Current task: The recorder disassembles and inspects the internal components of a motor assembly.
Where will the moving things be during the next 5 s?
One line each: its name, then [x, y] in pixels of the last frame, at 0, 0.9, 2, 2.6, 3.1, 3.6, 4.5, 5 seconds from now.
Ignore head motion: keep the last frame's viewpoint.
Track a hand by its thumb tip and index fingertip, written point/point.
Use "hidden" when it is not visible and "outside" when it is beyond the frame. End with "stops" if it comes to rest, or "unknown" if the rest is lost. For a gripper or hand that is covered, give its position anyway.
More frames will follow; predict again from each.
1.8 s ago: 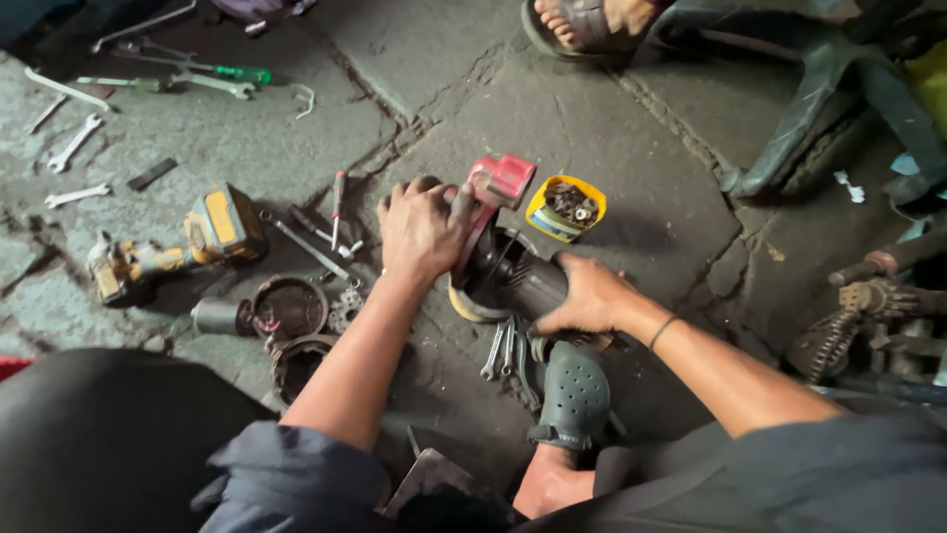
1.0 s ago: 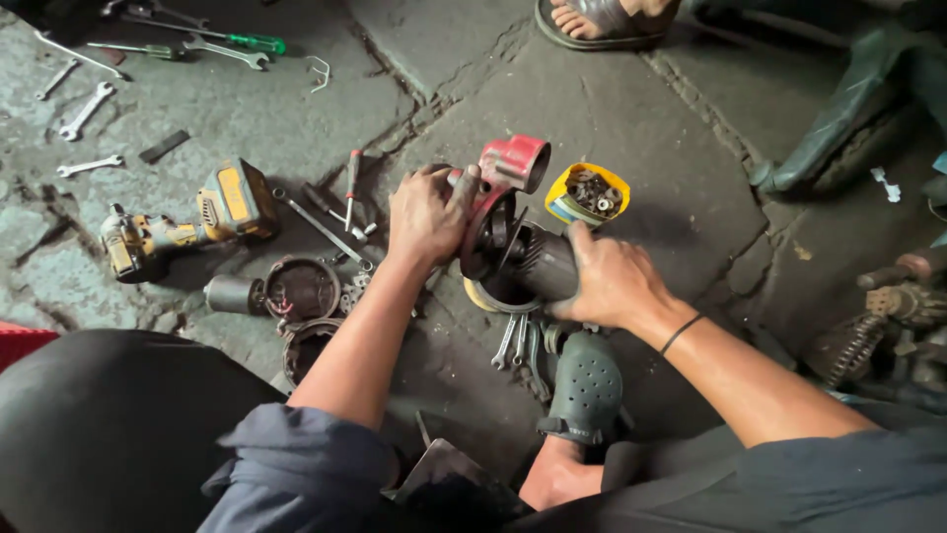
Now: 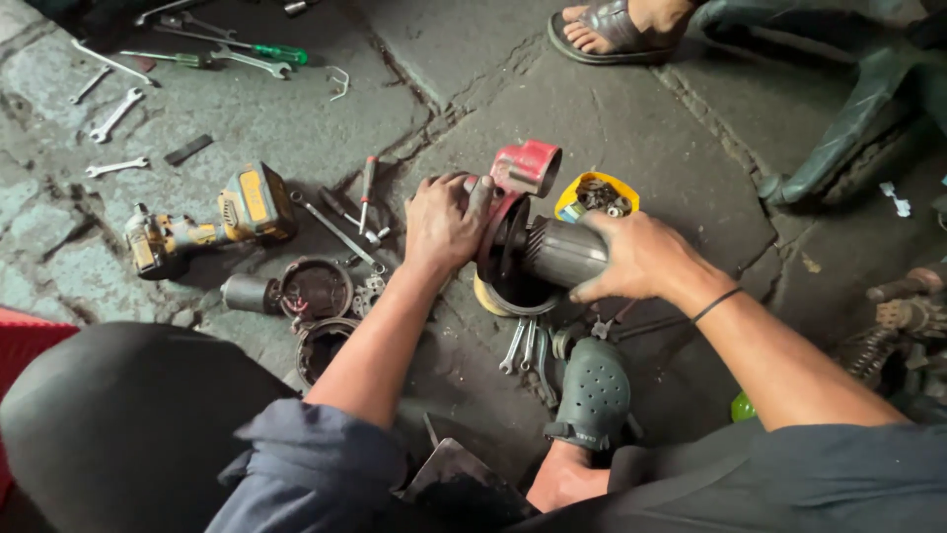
red motor end housing: [509, 201] [500, 196] [504, 196] [514, 203] [517, 202] [493, 195] stops
motor armature with pinion gear: [562, 253] [548, 268] [526, 260] [538, 274] [528, 279] [529, 271] [552, 291] [551, 296]
left hand: [490, 184]/[477, 189] [481, 177]/[469, 186] [486, 188]/[475, 183] [499, 196]/[490, 187] [502, 194]/[492, 187] [472, 179]/[461, 186] [471, 177]/[457, 190] [472, 186]/[461, 186]
right hand: [580, 298]/[582, 223] [564, 318]/[587, 238] [520, 298]/[546, 234] [542, 312]/[561, 246] [531, 310]/[555, 257] [520, 307]/[556, 237] [536, 276]/[569, 213] [502, 235]/[513, 228]

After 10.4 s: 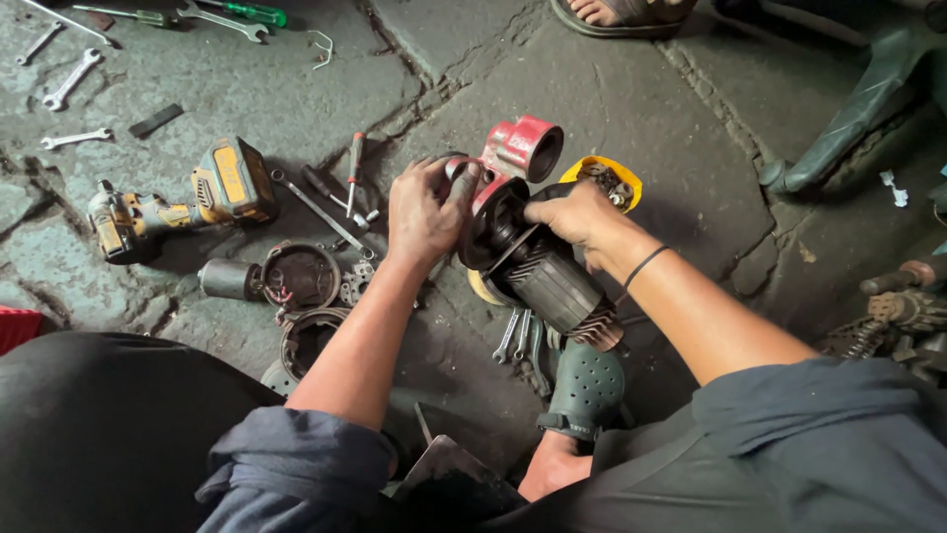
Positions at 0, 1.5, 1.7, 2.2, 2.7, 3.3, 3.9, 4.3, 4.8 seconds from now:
motor armature with pinion gear: [552, 284] [532, 267] [530, 273] [530, 280] [536, 294] [537, 286] [539, 292] stops
left hand: [475, 169]/[473, 164] [474, 162]/[465, 160] [471, 157]/[458, 152] [476, 161]/[465, 162] [475, 161]/[460, 162] [477, 155]/[458, 166] [476, 159]/[458, 166] [476, 162]/[464, 161] [476, 165]/[467, 168]
right hand: [527, 211]/[540, 218] [530, 319]/[573, 241] [520, 326]/[563, 256] [519, 330]/[562, 261] [513, 245]/[562, 199] [490, 223]/[495, 205] [483, 221]/[509, 182] [496, 223]/[503, 213] [495, 233]/[517, 217]

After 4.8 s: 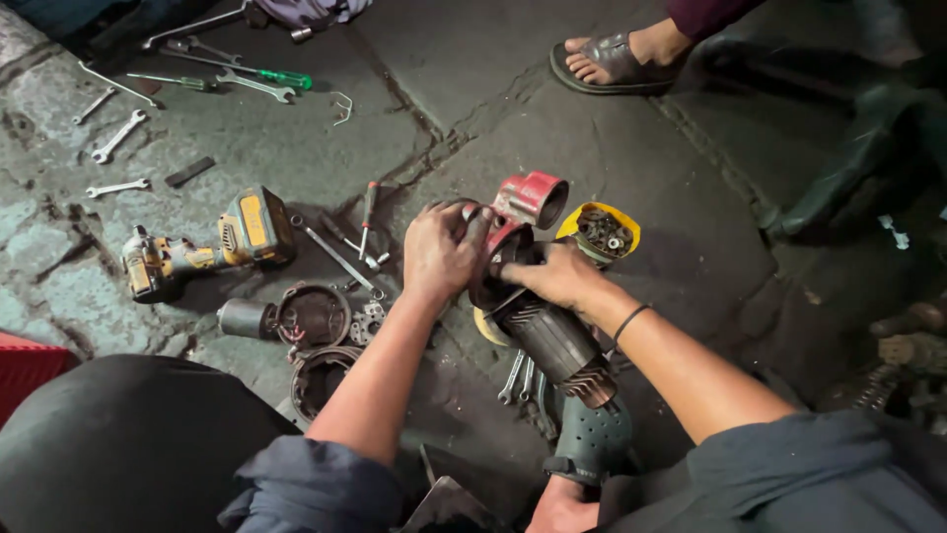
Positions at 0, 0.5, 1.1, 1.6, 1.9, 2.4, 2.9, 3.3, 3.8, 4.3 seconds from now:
right hand: [506, 276]/[528, 259] [511, 276]/[534, 251] [507, 265]/[523, 241] [506, 266]/[543, 241] [510, 272]/[531, 256] [513, 281]/[536, 258] [511, 270]/[535, 270] [515, 271]/[527, 268] [519, 283]/[522, 278] [516, 285]/[539, 273]

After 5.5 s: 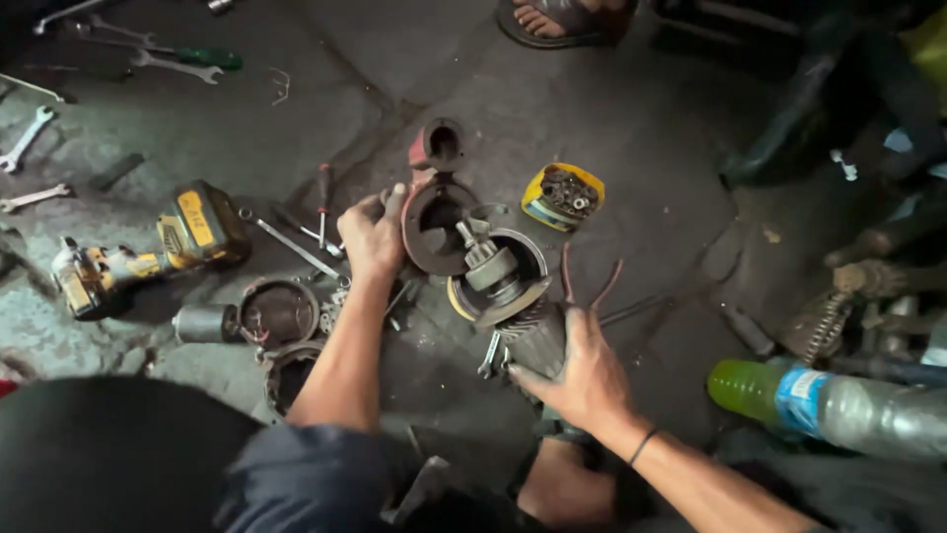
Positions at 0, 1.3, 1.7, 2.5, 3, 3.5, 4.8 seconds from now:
red motor end housing: [436, 207] [389, 228] [396, 227] [382, 219] [399, 247] stops
metal fork lever: hidden [410, 225] [410, 225] [410, 225] hidden hidden [445, 217]
left hand: [402, 187]/[397, 198] [356, 216]/[378, 215] [357, 230]/[379, 220] [360, 232]/[369, 227] [354, 213]/[343, 208] [407, 226]/[398, 225] [450, 163]/[457, 165]
right hand: [518, 369]/[568, 308] [524, 366]/[554, 294] [520, 363]/[551, 293] [523, 366]/[555, 293] [523, 366]/[556, 302] [524, 357]/[550, 292] [520, 333]/[567, 264]

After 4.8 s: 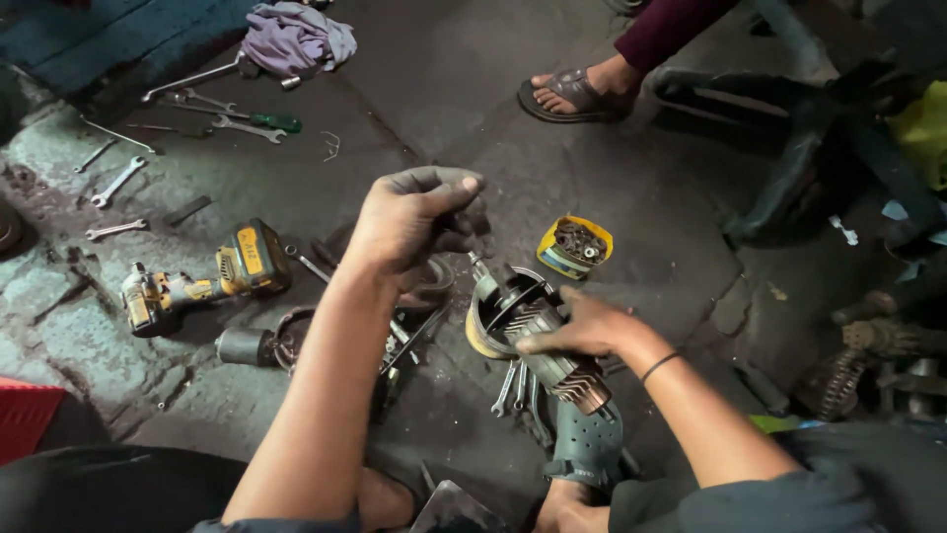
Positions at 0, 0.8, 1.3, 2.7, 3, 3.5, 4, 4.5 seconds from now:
motor armature with pinion gear: [540, 333] [534, 314] stops
metal fork lever: [463, 230] [494, 238] [476, 241] [510, 226] [513, 225] [504, 231] [522, 235] [560, 253]
small curved metal piece: hidden hidden hidden [508, 196] [518, 192] [511, 200] [539, 208] [537, 219]
left hand: [470, 181]/[475, 184] [470, 177]/[480, 175] [465, 193]/[474, 193] [476, 175]/[500, 174] [489, 184]/[508, 169] [482, 178]/[509, 179] [498, 183]/[537, 204] [424, 282]/[429, 289]
right hand: [523, 343]/[570, 288] [510, 341]/[568, 281] [502, 334]/[560, 279] [503, 242]/[509, 233] [505, 238]/[518, 231] [504, 253]/[515, 249] [504, 261]/[500, 249] [535, 276]/[536, 267]

